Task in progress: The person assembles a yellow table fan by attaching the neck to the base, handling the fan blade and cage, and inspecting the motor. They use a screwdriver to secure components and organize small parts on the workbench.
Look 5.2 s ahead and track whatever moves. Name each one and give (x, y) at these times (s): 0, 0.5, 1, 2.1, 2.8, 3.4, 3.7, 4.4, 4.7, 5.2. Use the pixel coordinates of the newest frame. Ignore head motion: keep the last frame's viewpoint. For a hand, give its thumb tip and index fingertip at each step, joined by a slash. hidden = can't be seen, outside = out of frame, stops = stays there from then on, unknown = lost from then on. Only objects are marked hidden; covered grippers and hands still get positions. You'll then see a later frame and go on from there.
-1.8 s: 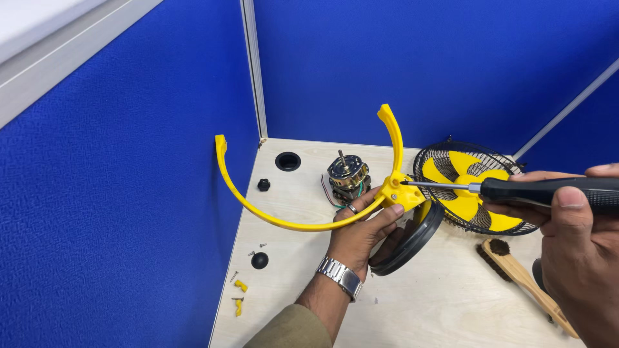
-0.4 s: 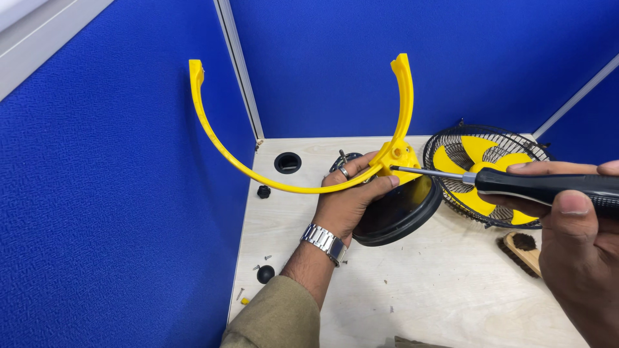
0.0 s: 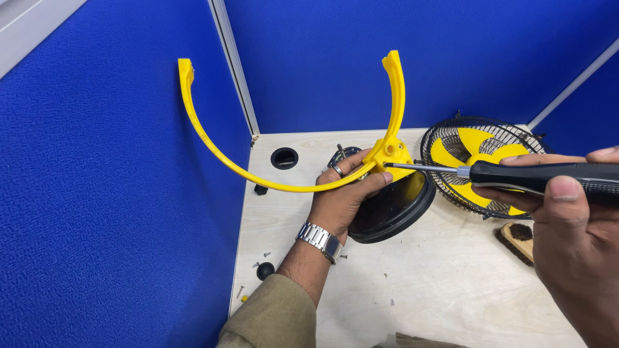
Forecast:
yellow curved fan stand with black round base: (390, 158) (390, 165) (372, 177) (346, 190) (348, 184) (348, 188) (351, 194) (344, 201) stops
black-handled screwdriver: (498, 176) (498, 182) (481, 201) (447, 207) (444, 205) (446, 214) (444, 221) (435, 222) (434, 222) (426, 225)
left hand: (387, 179)/(375, 152) (387, 183)/(375, 158) (373, 197)/(359, 169) (350, 206)/(338, 180) (352, 201)/(335, 175) (349, 206)/(337, 180) (350, 214)/(340, 185) (346, 220)/(334, 193) stops
right hand: (568, 182)/(570, 150) (571, 188)/(561, 152) (518, 203)/(533, 200) (492, 222)/(499, 207) (470, 221)/(483, 197) (487, 233)/(501, 215) (473, 227)/(484, 210) (458, 238)/(464, 211) (453, 245)/(468, 208) (459, 257)/(464, 220)

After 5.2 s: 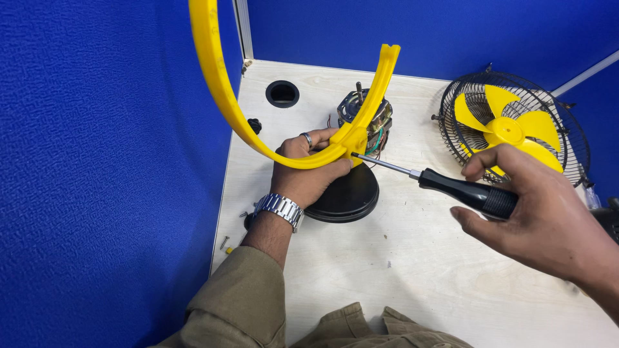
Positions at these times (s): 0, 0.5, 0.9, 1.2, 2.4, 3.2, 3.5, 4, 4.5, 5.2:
yellow curved fan stand with black round base: (349, 144) (355, 149) (351, 147) (354, 147) (378, 148) (415, 137) (413, 136) (402, 136) (389, 128) (375, 129)
black-handled screwdriver: (437, 182) (438, 190) (436, 184) (436, 189) (470, 189) (519, 175) (514, 178) (506, 175) (494, 170) (467, 175)
left hand: (350, 165)/(338, 134) (352, 171)/(345, 138) (351, 167)/(341, 134) (351, 169)/(342, 137) (375, 170)/(368, 133) (416, 160)/(406, 128) (411, 161)/(402, 124) (403, 159)/(387, 126) (389, 150)/(376, 118) (374, 153)/(364, 119)
right hand: (466, 218)/(480, 182) (460, 208)/(455, 189) (457, 206)/(453, 185) (457, 210)/(456, 191) (501, 186)/(497, 198) (542, 201)/(548, 171) (536, 198)/(545, 177) (532, 208)/(544, 178) (513, 202)/(532, 167) (481, 187)/(491, 174)

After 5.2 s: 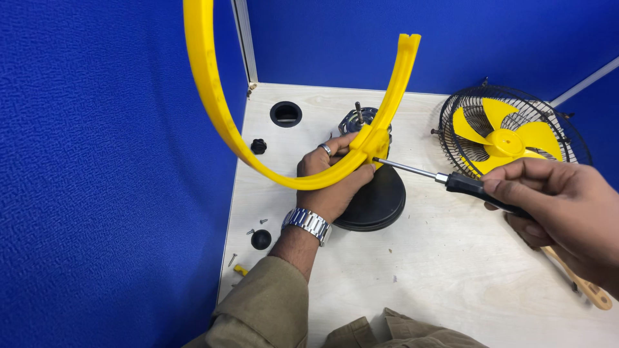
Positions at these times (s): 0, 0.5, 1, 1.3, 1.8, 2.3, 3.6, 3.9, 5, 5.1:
yellow curved fan stand with black round base: (370, 146) (364, 150) (348, 136) (370, 156) (430, 242) (408, 264) (306, 229) (300, 209) (291, 220) (283, 216)
black-handled screwdriver: (462, 185) (447, 187) (470, 215) (455, 235) (448, 240) stops
left hand: (371, 169)/(359, 137) (363, 172)/(353, 138) (349, 141)/(332, 123) (366, 165)/(347, 140) (419, 255)/(400, 228) (400, 269)/(343, 242) (286, 259)/(273, 234) (282, 269)/(266, 248) (294, 260)/(260, 234) (286, 257)/(250, 232)
right hand: (477, 196)/(486, 183) (470, 209)/(464, 198) (472, 235)/(476, 224) (468, 252)/(470, 235) (472, 255)/(453, 207) (427, 267)/(408, 241) (310, 268)/(326, 236) (324, 263)/(330, 230) (320, 270)/(312, 246) (316, 281)/(307, 257)

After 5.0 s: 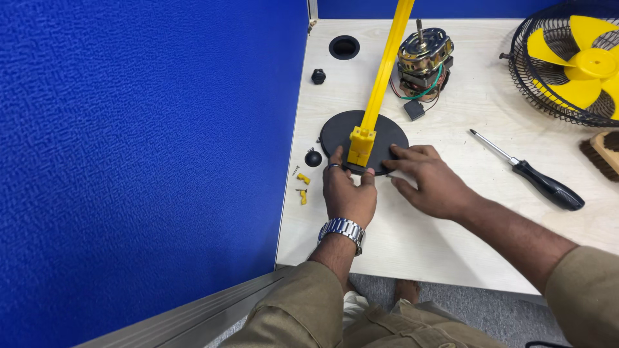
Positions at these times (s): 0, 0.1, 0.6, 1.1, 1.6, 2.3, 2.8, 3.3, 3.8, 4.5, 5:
yellow curved fan stand with black round base: (362, 145) (355, 141) (336, 149) (348, 142) (349, 127) (354, 108) (348, 96) stops
small yellow plastic clamp: (303, 178) (303, 178) (303, 178) (303, 178) (303, 178) (303, 178) (303, 178) (303, 178) (303, 178) (304, 180) (324, 200)
long silver screw: (404, 181) (404, 181) (404, 181) (404, 181) (404, 181) (404, 181) (404, 181) (381, 191) (317, 194) (319, 185) (321, 179)
left hand: (372, 173)/(338, 150) (364, 170)/(328, 148) (343, 150)/(320, 145) (340, 136)/(339, 129) (344, 107)/(312, 100) (365, 156)/(344, 141) (371, 185)/(363, 176) (321, 206)/(297, 193) (302, 201)/(289, 196) (300, 209)/(291, 197) (305, 207)/(295, 194)
right hand: (395, 184)/(386, 164) (390, 193)/(381, 174) (406, 165)/(400, 145) (460, 94)/(478, 56) (466, 174)/(479, 155) (430, 186)/(454, 166) (423, 180)/(435, 163) (391, 201)/(383, 193) (328, 195)/(320, 191) (304, 189)/(300, 178) (327, 209)/(329, 199)

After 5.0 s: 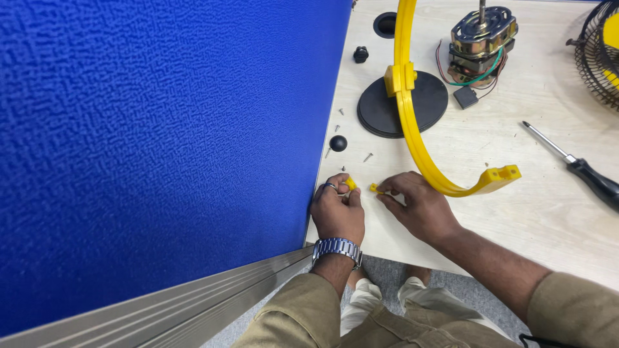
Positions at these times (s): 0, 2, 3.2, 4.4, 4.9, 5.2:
yellow five-blade fan propeller: (612, 39) hidden outside outside (575, 139) (573, 145)
small yellow plastic clamp: (375, 189) (395, 169) stops
small yellow plastic clamp: (350, 183) (376, 168) stops
left hand: (357, 194)/(347, 179) (423, 223)/(422, 228) (494, 219)/(491, 237) outside/(616, 102) (581, 152)/(501, 120) (566, 151)/(516, 143)

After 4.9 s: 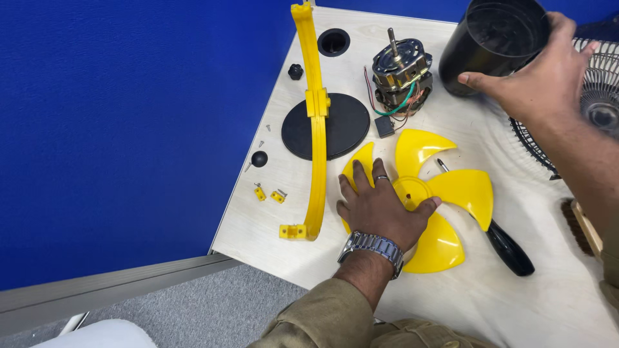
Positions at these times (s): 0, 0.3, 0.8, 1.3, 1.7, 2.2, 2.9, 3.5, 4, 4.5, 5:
black-handled screwdriver: (495, 232) (495, 232) (495, 232) (495, 232) (495, 232) (495, 232) (495, 232) (513, 232) (518, 233) (486, 226) (486, 226)
yellow five-blade fan propeller: (409, 196) (420, 200) (419, 201) (430, 182) outside outside outside stops
wooden cleaning brush: (581, 227) (581, 227) (581, 227) (581, 227) (581, 227) (581, 227) (581, 227) outside outside stops
left hand: (436, 206)/(375, 162) (431, 201)/(393, 185) (437, 245)/(402, 177) (440, 207)/(419, 155) (530, 57)/outside (546, 171)/(524, 142) (570, 150)/(560, 124) (516, 249)/(501, 229) (549, 250)/(520, 226) (548, 223)/(516, 190) (452, 65)/(429, 39)
right hand: (469, 82)/(550, 22) (463, 75)/(561, 3) (440, 219)/(450, 177) (480, 181)/(475, 174) outside outside outside outside (609, 254)/(612, 245) (548, 224)/(547, 208) (462, 159)/(467, 138)

